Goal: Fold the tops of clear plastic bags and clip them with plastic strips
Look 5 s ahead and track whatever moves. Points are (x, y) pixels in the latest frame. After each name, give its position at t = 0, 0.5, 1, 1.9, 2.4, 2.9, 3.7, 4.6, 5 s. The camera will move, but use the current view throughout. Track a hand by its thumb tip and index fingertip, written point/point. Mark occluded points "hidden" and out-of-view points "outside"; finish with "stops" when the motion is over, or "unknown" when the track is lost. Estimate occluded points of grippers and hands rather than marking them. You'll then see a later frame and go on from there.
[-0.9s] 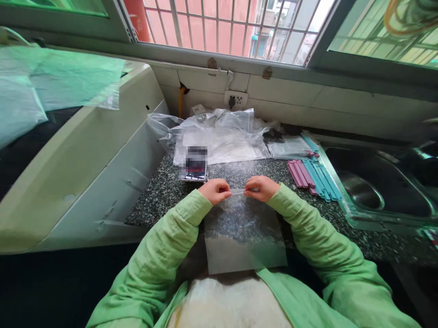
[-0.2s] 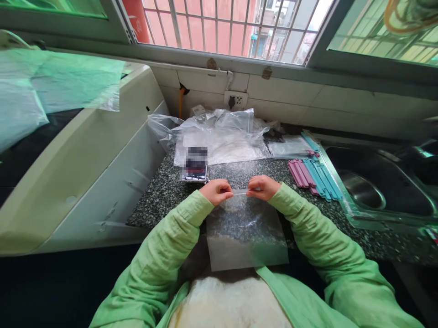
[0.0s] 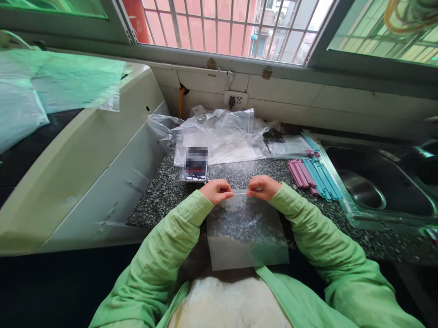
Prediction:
clear plastic bag: (246, 230) (253, 225) (252, 226) (251, 224) (256, 222) (254, 223) (253, 225) stops
left hand: (233, 195)/(230, 197) (230, 188)/(223, 191) (230, 188)/(224, 191) (231, 188)/(224, 190) (231, 185)/(222, 189) (231, 185)/(223, 188) (231, 185)/(223, 189) (233, 186)/(226, 190) (234, 187)/(226, 190)
right hand: (246, 193)/(253, 196) (255, 188)/(261, 190) (255, 190)/(261, 193) (250, 190)/(254, 192) (254, 187)/(259, 189) (255, 189)/(257, 190) (252, 189)/(256, 192) (247, 190)/(249, 192) (248, 190)/(251, 192)

